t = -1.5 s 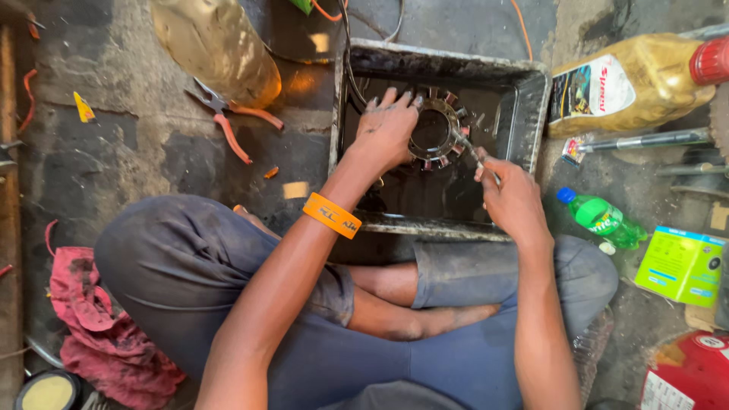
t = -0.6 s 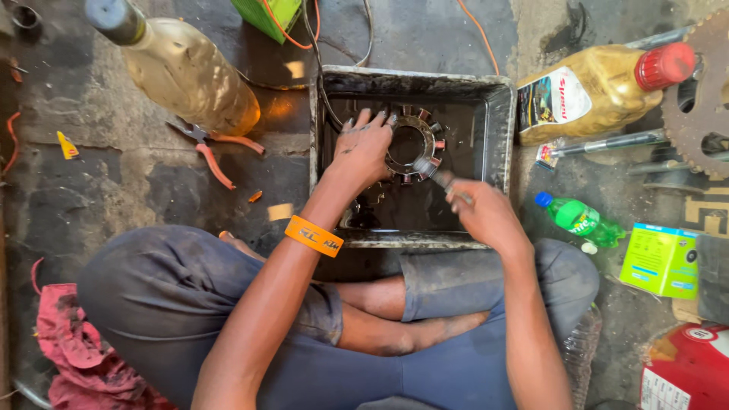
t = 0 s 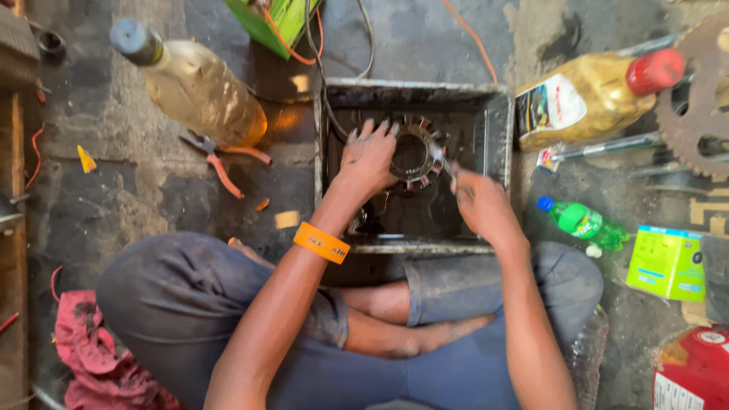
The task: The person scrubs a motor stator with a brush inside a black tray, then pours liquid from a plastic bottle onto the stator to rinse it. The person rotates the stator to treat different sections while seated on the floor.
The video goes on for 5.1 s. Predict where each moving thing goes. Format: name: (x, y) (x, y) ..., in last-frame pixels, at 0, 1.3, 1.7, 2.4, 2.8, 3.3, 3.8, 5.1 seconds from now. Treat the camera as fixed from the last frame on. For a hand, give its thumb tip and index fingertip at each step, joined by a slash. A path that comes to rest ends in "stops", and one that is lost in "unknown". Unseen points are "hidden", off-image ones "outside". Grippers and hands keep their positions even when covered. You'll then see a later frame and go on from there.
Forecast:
small dirty toothbrush: (452, 169) (431, 153) (418, 172) (409, 179) (415, 187) (413, 189) (430, 191) (433, 196)
right hand: (452, 186)/(451, 182) (432, 176)/(427, 173) (421, 178)/(412, 164) (415, 190)/(413, 176) (421, 198)/(418, 199) (417, 202)/(419, 203) (444, 208)/(444, 201) (445, 207)/(445, 205)

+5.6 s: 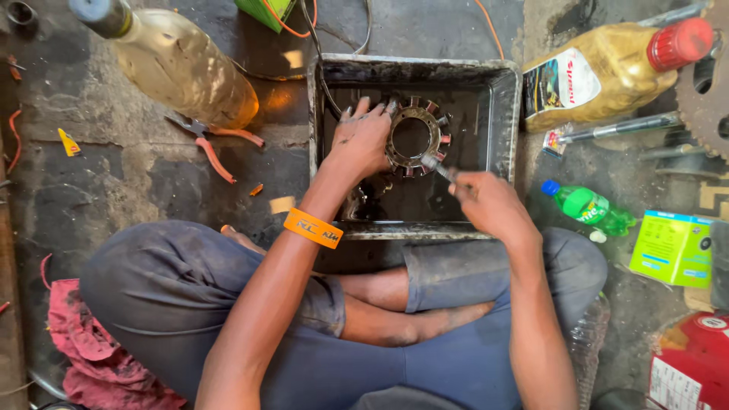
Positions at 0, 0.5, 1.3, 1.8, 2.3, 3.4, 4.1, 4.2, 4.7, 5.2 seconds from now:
ring-shaped motor stator with cable: (411, 137) (411, 135) (411, 132) (410, 136) (411, 132) (411, 143) (414, 126) (423, 129) stops
small dirty toothbrush: (449, 174) (444, 164) (452, 129) (427, 134) (430, 133) (443, 147) (476, 145) (469, 142) (454, 146) (467, 152)
left hand: (386, 162)/(388, 103) (386, 160)/(386, 100) (384, 154)/(388, 101) (385, 157)/(390, 102) (386, 157)/(390, 104) (399, 138)/(388, 104) (402, 119)/(393, 91) (412, 123)/(402, 102) (419, 130)/(409, 110) (416, 137)/(407, 71)
right hand: (455, 190)/(458, 190) (443, 168)/(444, 158) (454, 154)/(453, 131) (430, 155)/(429, 137) (429, 156)/(423, 157) (445, 160)/(446, 147) (482, 163)/(482, 142) (476, 163)/(470, 139) (462, 171)/(451, 140) (475, 175)/(468, 158)

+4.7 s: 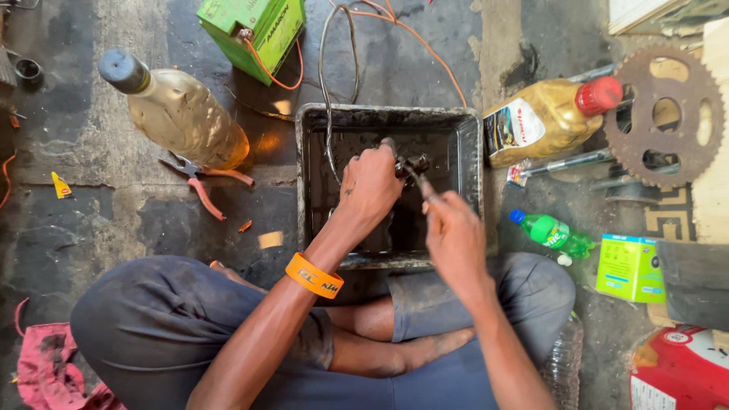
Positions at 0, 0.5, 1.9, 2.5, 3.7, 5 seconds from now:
ring-shaped motor stator with cable: (402, 171) (401, 174) (406, 179) (387, 169) (380, 179) (375, 180)
small dirty toothbrush: (426, 188) (437, 193) (449, 184) (437, 182) (427, 233) (420, 216)
left hand: (396, 174)/(386, 157) (393, 180)/(382, 124) (396, 174)/(396, 163) (367, 155)/(365, 142) (382, 205)/(389, 193) (359, 168)/(370, 140)
right hand: (435, 209)/(424, 182) (445, 212)/(438, 198) (455, 194)/(451, 178) (444, 198)/(442, 183) (432, 242)/(431, 226) (427, 224)/(428, 217)

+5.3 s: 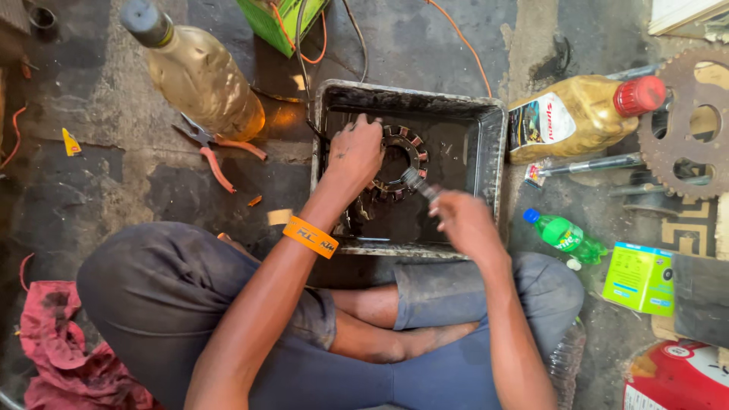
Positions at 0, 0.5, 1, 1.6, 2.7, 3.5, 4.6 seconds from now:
small dirty toothbrush: (431, 192) (439, 186) (435, 182) (439, 183) (394, 178) (400, 181) (409, 172)
left hand: (377, 147)/(376, 127) (371, 150)/(371, 135) (373, 150)/(378, 135) (366, 158)/(369, 151) (370, 154)/(372, 141) (370, 149)/(377, 138) (369, 156)/(380, 133)
right hand: (443, 207)/(435, 204) (448, 199)/(446, 206) (445, 194)/(442, 192) (449, 199)/(448, 187) (403, 185)/(401, 180) (403, 195)/(401, 187) (416, 187)/(416, 189)

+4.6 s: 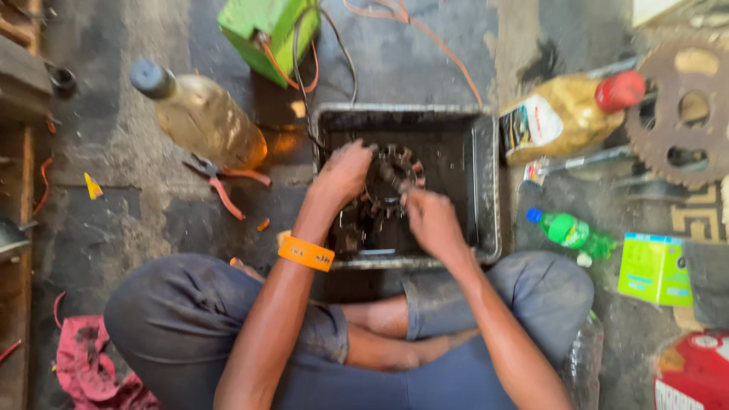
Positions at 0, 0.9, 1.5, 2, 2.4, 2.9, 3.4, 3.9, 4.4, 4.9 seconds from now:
small dirty toothbrush: (401, 186) (406, 175) (401, 185) (401, 207) (407, 217) (417, 211) (434, 211) (403, 217) (394, 204) (402, 214)
left hand: (363, 172)/(372, 149) (362, 176)/(370, 151) (360, 171)/(365, 160) (363, 186)/(368, 160) (363, 175)/(368, 157) (363, 175)/(370, 156) (364, 179)/(371, 153) (363, 184)/(370, 153) stops
right hand: (408, 199)/(408, 201) (408, 194)/(404, 192) (407, 201)/(399, 198) (416, 220)/(409, 211) (427, 227)/(424, 228) (426, 220)/(425, 216) (436, 220)/(438, 221) (403, 223)/(403, 218) (406, 211)/(407, 207) (404, 218)/(404, 212)

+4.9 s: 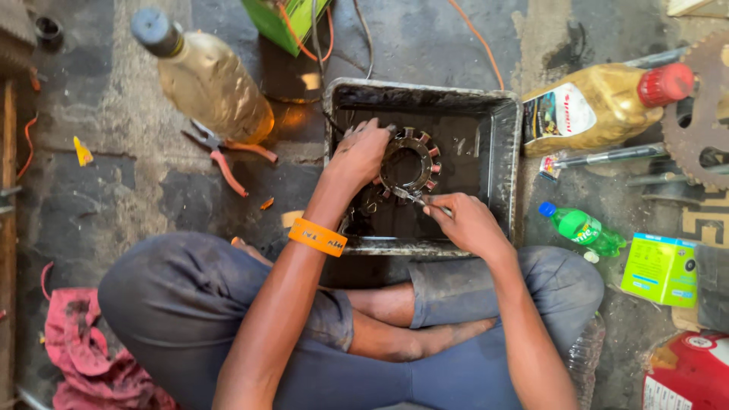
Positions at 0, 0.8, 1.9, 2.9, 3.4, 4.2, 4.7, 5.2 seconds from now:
small dirty toothbrush: (421, 202) (414, 189) (436, 156) (422, 168) (415, 196) (430, 202) (460, 192) (453, 173)
left hand: (374, 172)/(385, 135) (379, 162)/(382, 138) (380, 153)/(383, 142) (376, 155)/(381, 145) (380, 164)/(386, 137) (380, 159)/(385, 133) (380, 161)/(382, 141) (380, 165)/(383, 150)
right hand: (424, 206)/(423, 199) (417, 194)/(417, 176) (436, 180)/(431, 172) (432, 185)/(426, 178) (423, 206)/(421, 204) (439, 216)/(436, 213) (464, 205)/(459, 197) (462, 192)/(463, 195)

